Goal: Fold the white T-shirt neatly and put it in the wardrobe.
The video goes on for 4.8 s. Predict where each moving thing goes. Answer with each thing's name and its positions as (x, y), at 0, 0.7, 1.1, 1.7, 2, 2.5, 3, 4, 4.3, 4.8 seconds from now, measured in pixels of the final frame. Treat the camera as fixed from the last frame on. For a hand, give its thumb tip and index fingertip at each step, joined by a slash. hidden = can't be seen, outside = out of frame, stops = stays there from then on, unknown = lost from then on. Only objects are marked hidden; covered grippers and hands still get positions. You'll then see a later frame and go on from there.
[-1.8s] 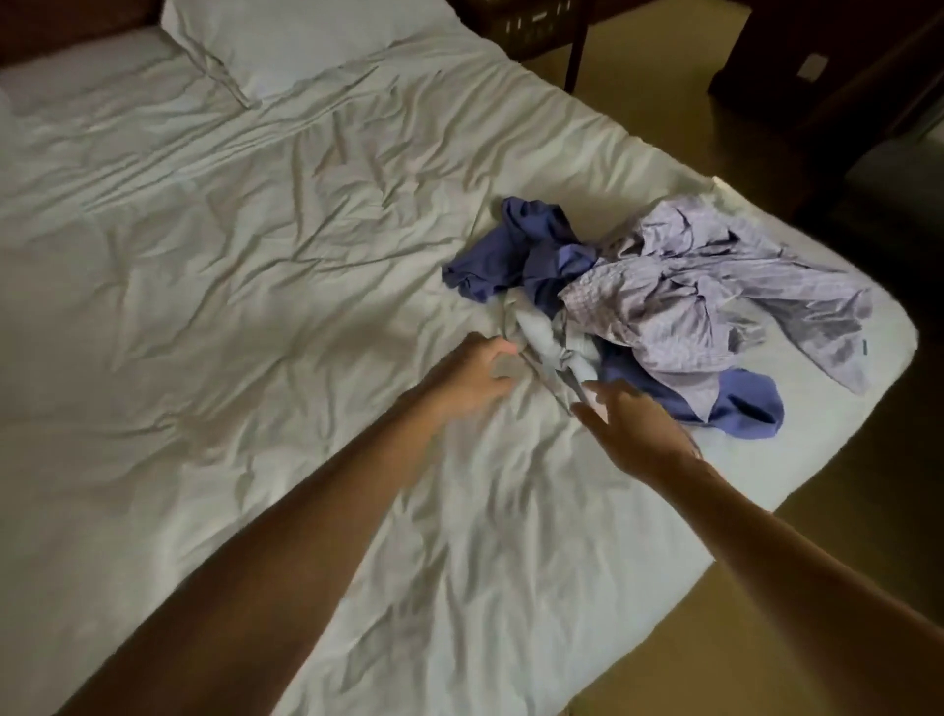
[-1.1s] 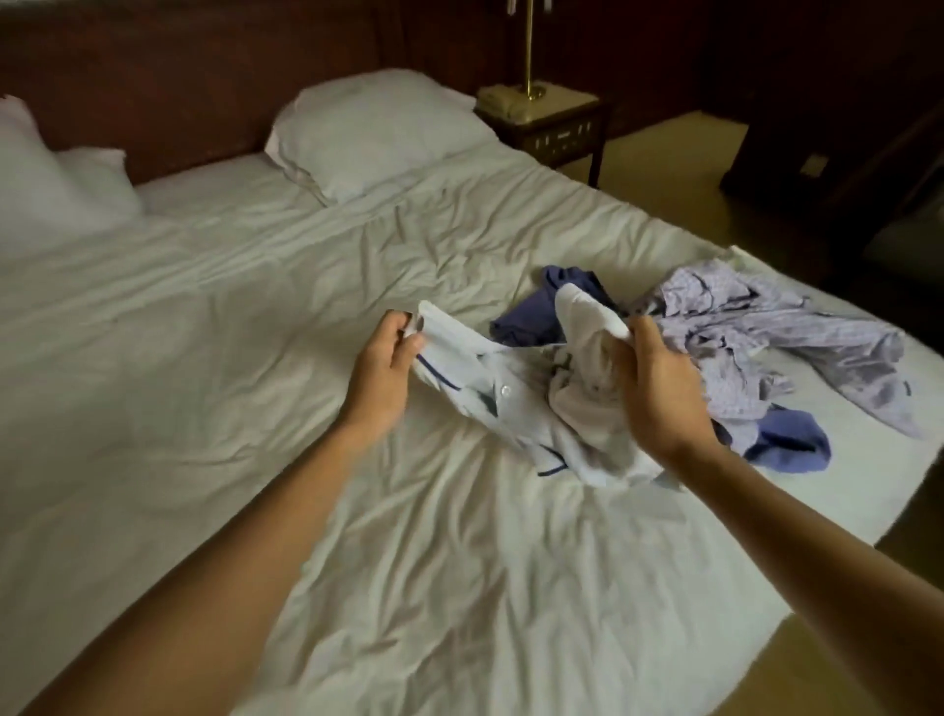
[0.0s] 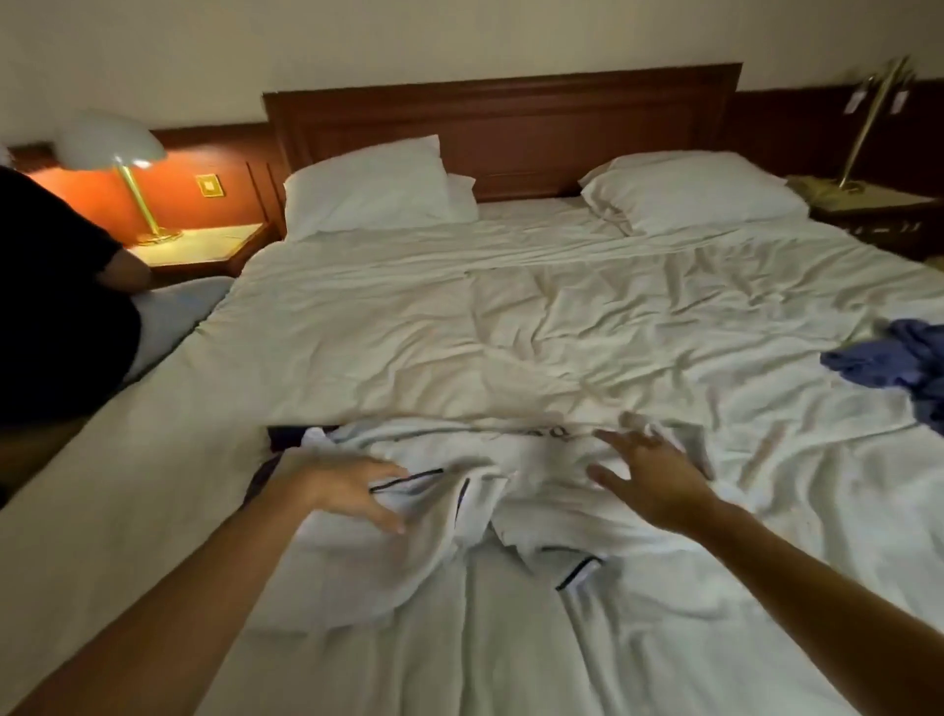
white polo T-shirt with navy stripes: (450, 499) (439, 496) (387, 544) (613, 503) (596, 489) (594, 472) (676, 488) (619, 498) (541, 439) (528, 477)
left hand: (410, 531)/(408, 474) (322, 368)/(309, 339) (41, 252)/(63, 260) (612, 402)/(617, 386) (516, 533)/(526, 511) (508, 410)/(504, 428) (693, 530)/(630, 477) (432, 399)/(468, 369) (170, 298)/(202, 333) (220, 374)/(170, 351)
right hand: (586, 467)/(594, 429) (562, 453)/(593, 410) (609, 478)/(615, 443) (790, 465)/(804, 466) (647, 600)/(630, 522) (734, 427)/(713, 453) (779, 273)/(733, 294) (695, 405)/(668, 355) (743, 348)/(732, 270) (805, 463)/(762, 384)

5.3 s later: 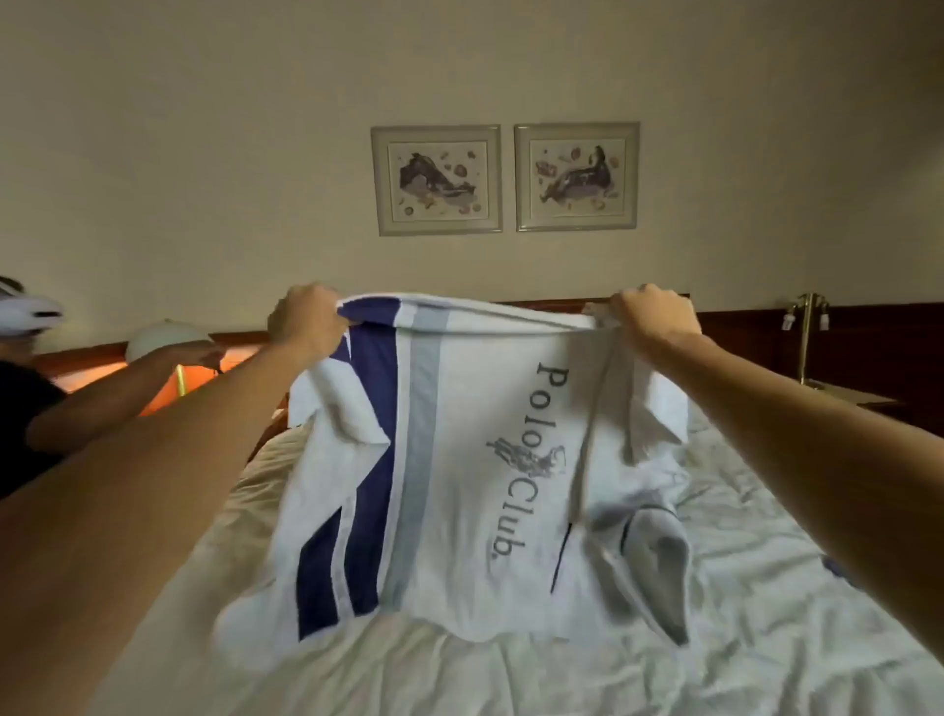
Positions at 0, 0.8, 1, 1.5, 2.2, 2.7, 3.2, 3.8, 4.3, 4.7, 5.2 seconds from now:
white polo T-shirt with navy stripes: (479, 465) (474, 715) outside outside outside outside (430, 698) (443, 690) (440, 698) (464, 698) (494, 698)
left hand: (347, 323)/(339, 332) outside outside outside outside outside/(211, 701) (312, 586)/(294, 599) (311, 567)/(289, 573) (364, 624)/(360, 591) (466, 615)/(451, 582) (503, 611)/(489, 575)
right hand: (626, 321)/(621, 315) outside outside outside outside outside (421, 668)/(434, 623) (428, 645)/(444, 603) (430, 646)/(442, 610) (586, 577)/(600, 557) (692, 577)/(694, 566)

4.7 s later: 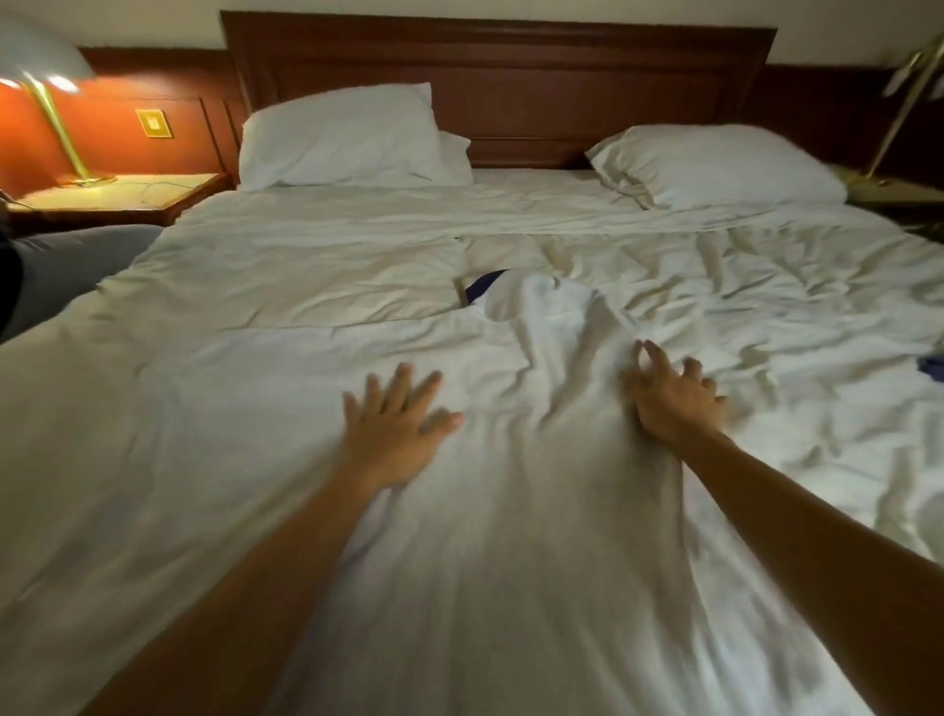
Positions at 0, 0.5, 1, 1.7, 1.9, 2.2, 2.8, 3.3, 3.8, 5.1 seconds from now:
white polo T-shirt with navy stripes: (450, 495) (485, 496) (468, 493) (477, 542) (480, 547) (474, 531) (495, 539) (496, 548) (494, 538) (462, 437)
left hand: (456, 410)/(434, 371) (506, 407)/(487, 363) (502, 408)/(485, 366) (490, 480)/(469, 432) (491, 484)/(473, 438) (491, 483)/(470, 441) (485, 521)/(466, 469) (484, 547)/(466, 491) (489, 551)/(476, 495) (453, 355)/(435, 320)
right hand: (627, 369)/(645, 346) (788, 373)/(794, 359) (797, 382)/(833, 352) (816, 444)/(814, 446) (934, 468)/outside (869, 621)/(866, 517) outside outside outside (551, 260)/(544, 248)

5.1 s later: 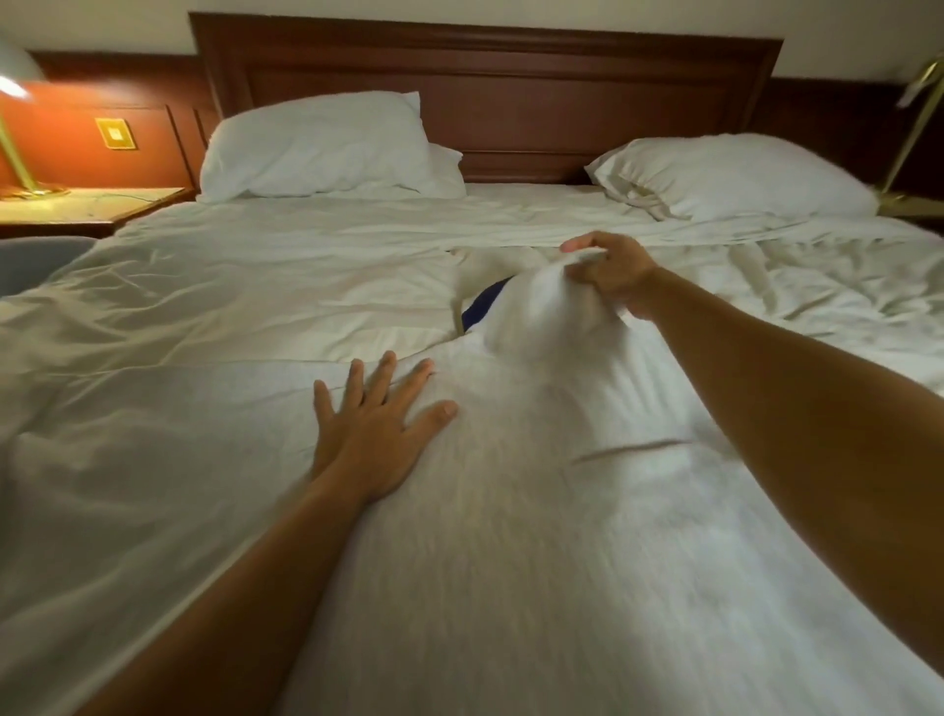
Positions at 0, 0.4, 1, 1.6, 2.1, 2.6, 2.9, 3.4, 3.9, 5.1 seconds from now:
white polo T-shirt with navy stripes: (457, 517) (452, 518) (456, 516) (453, 516) (433, 569) outside hidden hidden hidden outside
left hand: (443, 402)/(419, 353) (446, 403)/(419, 355) (446, 403)/(421, 355) (446, 403)/(422, 357) (385, 492)/(367, 426) outside unknown
right hand: (573, 273)/(564, 257) (574, 261)/(604, 294) (547, 299)/(560, 280) (474, 293)/(477, 297) (599, 490)/(599, 429) outside unknown

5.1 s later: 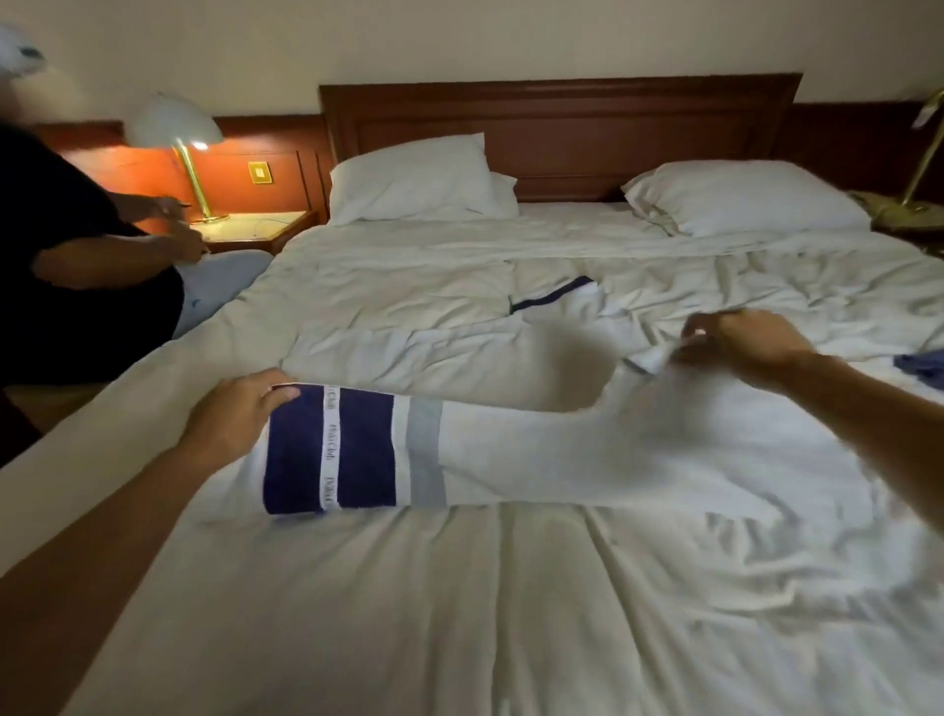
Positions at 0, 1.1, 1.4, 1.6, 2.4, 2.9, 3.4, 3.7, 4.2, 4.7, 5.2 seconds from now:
white polo T-shirt with navy stripes: (501, 421) (497, 419) (495, 414) (495, 414) (515, 524) (505, 529) (526, 531) (516, 529) (514, 528) (517, 550) (511, 543)
left hand: (291, 393)/(288, 402) (267, 457)/(232, 449) (291, 458)/(276, 421) (348, 523)/(357, 462) (227, 648)/(293, 597) (387, 565)/(386, 518) (402, 535)/(382, 484) (390, 539)/(383, 483) (372, 536)/(354, 553) (370, 534)/(357, 549) (359, 534)/(358, 487)
right hand: (671, 356)/(686, 345) (726, 434)/(739, 421) (697, 455)/(701, 410) (673, 501)/(658, 447) (848, 657)/(782, 591) (847, 533)/(837, 519) (842, 502)/(843, 471) (764, 530)/(757, 485) (685, 475)/(703, 463) (758, 681)/(728, 612) (738, 620)/(725, 628)

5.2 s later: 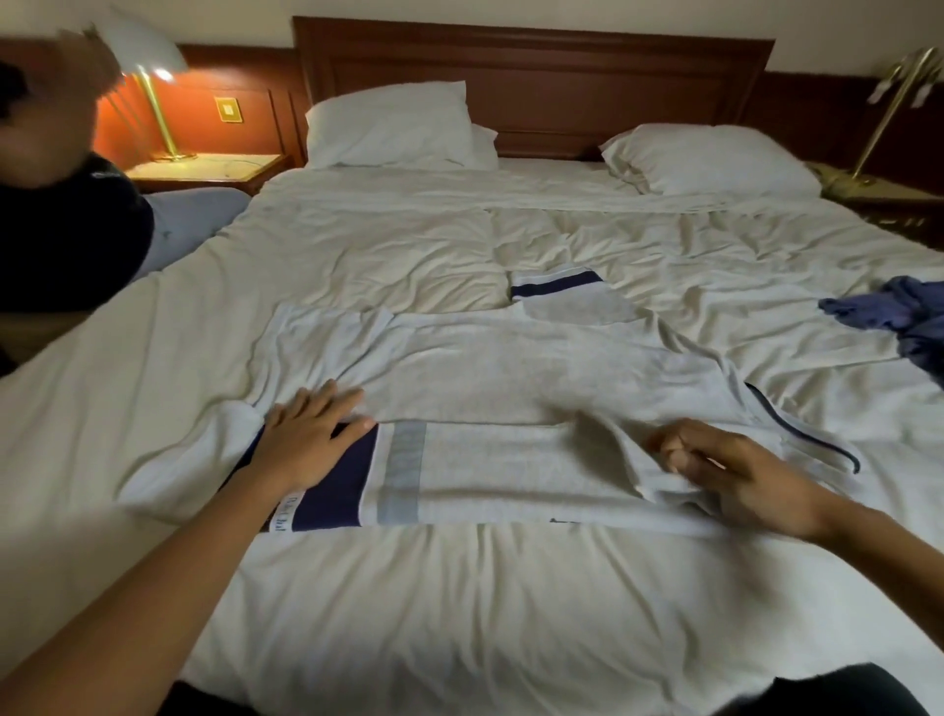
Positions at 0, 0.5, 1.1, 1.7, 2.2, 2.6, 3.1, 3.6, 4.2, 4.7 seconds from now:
white polo T-shirt with navy stripes: (494, 421) (490, 432) (476, 432) (468, 419) (478, 428) (489, 442) (482, 441) (482, 451) (481, 447) (476, 441)
left hand: (364, 419)/(359, 388) (314, 353)/(264, 332) (307, 323)/(264, 318) (394, 332)/(382, 318) (360, 337)/(346, 337) (306, 412)/(336, 394) (347, 391)/(337, 380) (345, 380)/(324, 355) (329, 351)/(327, 350) (254, 411)/(297, 381)
right hand: (666, 460)/(657, 471) (523, 388)/(521, 362) (499, 349)/(505, 321) (510, 324)/(501, 295) (594, 351)/(599, 326) (637, 408)/(659, 406) (662, 405)/(657, 406) (569, 360)/(573, 335) (577, 367)/(579, 346) (506, 426)/(481, 408)

